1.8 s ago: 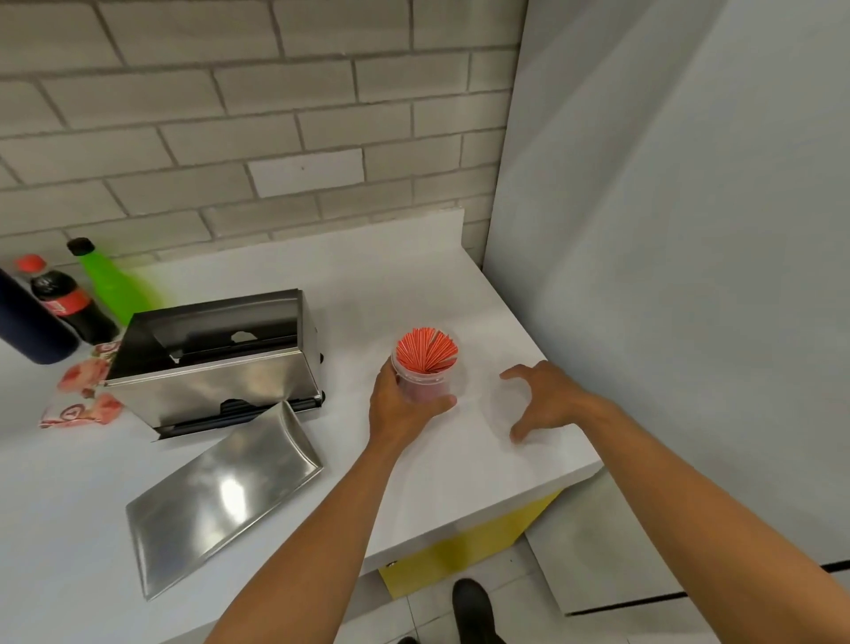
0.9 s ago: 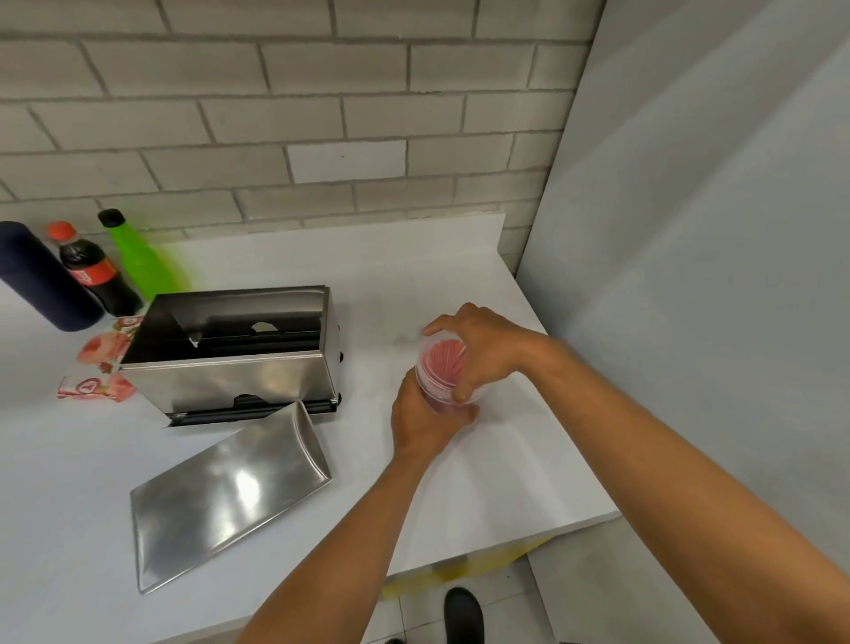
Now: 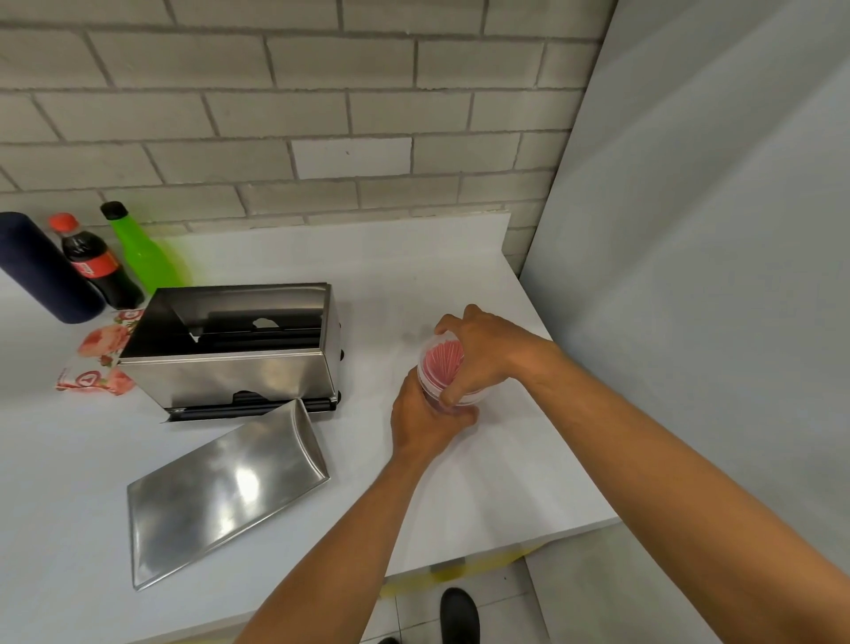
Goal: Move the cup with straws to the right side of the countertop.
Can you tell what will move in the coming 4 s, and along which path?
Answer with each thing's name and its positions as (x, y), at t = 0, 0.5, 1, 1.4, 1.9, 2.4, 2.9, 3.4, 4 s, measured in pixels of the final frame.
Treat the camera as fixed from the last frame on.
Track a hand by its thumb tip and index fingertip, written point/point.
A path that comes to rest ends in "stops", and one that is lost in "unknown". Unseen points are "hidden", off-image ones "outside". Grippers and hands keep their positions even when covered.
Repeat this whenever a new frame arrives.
left hand: (483, 409)/(434, 367) (481, 412)/(434, 369) (482, 413)/(434, 368) (481, 413)/(436, 370) (483, 412)/(435, 370) (481, 411)/(431, 367) (483, 412)/(435, 368) (482, 412)/(436, 371) (443, 435)/(397, 375)
right hand: (447, 404)/(437, 331) (453, 409)/(431, 333) (455, 408)/(427, 336) (428, 411)/(443, 326) (427, 400)/(447, 335) (444, 409)/(427, 334) (447, 417)/(432, 334) (436, 420)/(436, 333) (401, 403)/(397, 322)

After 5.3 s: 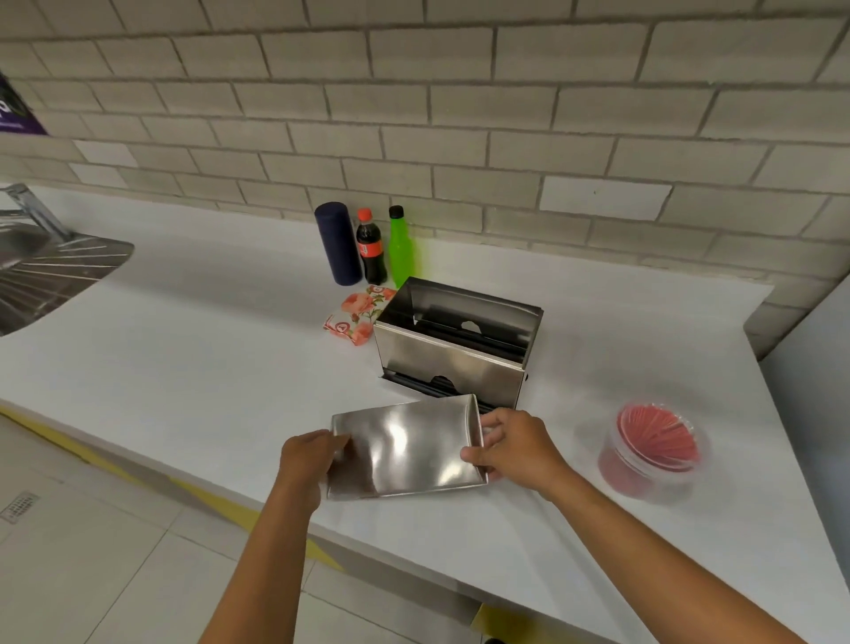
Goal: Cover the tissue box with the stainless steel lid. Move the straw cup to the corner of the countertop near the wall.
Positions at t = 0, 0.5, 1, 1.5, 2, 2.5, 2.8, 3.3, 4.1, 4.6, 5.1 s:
stainless steel lid: (405, 447) (387, 376) (449, 321) (455, 316) stops
left hand: (347, 451)/(338, 460) (309, 375)/(306, 359) (395, 292)/(389, 281) (411, 284)/(405, 278) (413, 279)/(409, 280) (414, 288)/(412, 283) (413, 288)/(414, 282) (415, 290)/(412, 293) (605, 381)/(606, 343) (633, 420)/(600, 405) (637, 424)/(643, 430)
right hand: (463, 461)/(478, 430) (448, 387)/(460, 356) (494, 387)/(524, 337) (494, 381)/(525, 345) (492, 372)/(525, 342) (492, 371)/(532, 342) (493, 371)/(533, 342) (494, 371)/(539, 333) (692, 431)/(768, 431) (690, 458)/(718, 449) (683, 448)/(676, 427)

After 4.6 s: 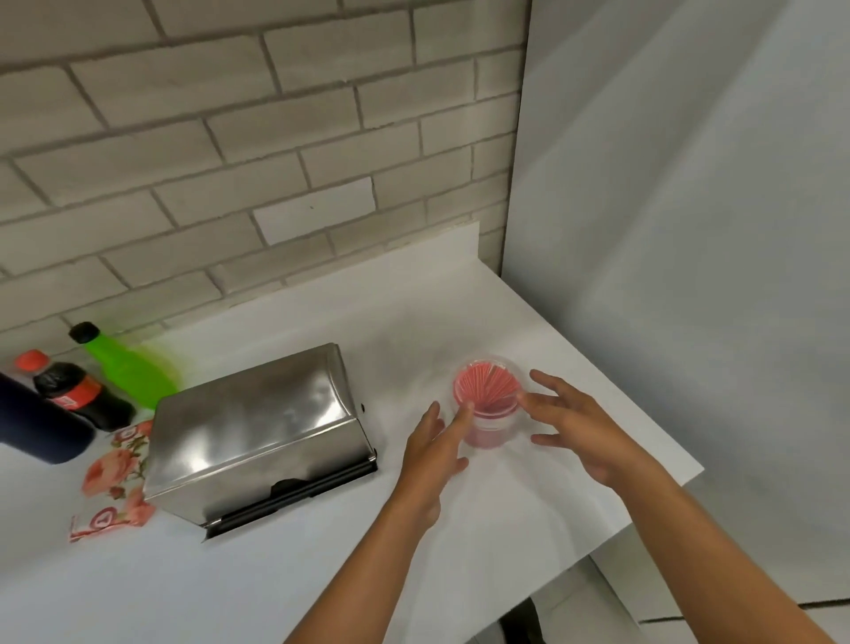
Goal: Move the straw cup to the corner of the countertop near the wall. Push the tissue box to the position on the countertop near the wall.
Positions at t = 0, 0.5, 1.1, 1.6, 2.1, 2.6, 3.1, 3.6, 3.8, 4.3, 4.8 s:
clear plastic cup of red straws: (487, 402) (490, 393) (482, 360) (468, 328) (450, 295) (434, 279) (427, 272) stops
clear plastic cup lid: (487, 386) (489, 382) (480, 349) (467, 315) (448, 284) (431, 268) (424, 261) stops
left hand: (467, 396)/(436, 393) (471, 392)/(476, 391) (463, 355)/(469, 357) (451, 326)/(455, 327) (432, 294)/(435, 298) (418, 276)/(420, 284) (411, 269)/(411, 281) (405, 254)/(395, 280) (400, 238)/(375, 257) (300, 312)/(227, 278) (283, 522)/(192, 396)
right hand: (520, 398)/(526, 369) (509, 389)/(494, 373) (497, 352)/(485, 342) (482, 319)/(471, 313) (462, 280)/(450, 281) (446, 266)/(436, 266) (438, 261)/(429, 261) (439, 251)/(444, 247) (435, 243)/(441, 218) (360, 335)/(331, 262) (323, 492)/(274, 374)

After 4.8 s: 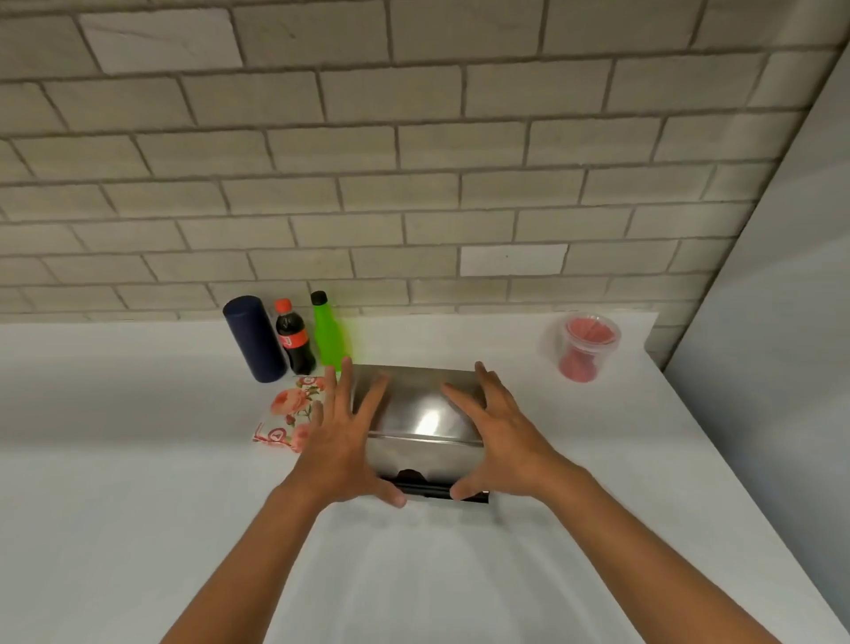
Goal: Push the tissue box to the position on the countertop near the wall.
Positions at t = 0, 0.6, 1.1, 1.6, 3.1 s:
stainless steel lid: (416, 402) (413, 400) (439, 375) (459, 354) (467, 320)
stainless steel tissue box: (416, 438) (414, 431) (441, 406) (460, 384) (467, 349)
left hand: (411, 502)/(383, 371) (382, 491)/(393, 388) (412, 450)/(419, 364) (435, 413)/(444, 338) (437, 382)/(446, 313)
right hand: (450, 494)/(446, 379) (455, 470)/(441, 383) (478, 443)/(469, 356) (504, 415)/(487, 336) (503, 381)/(491, 307)

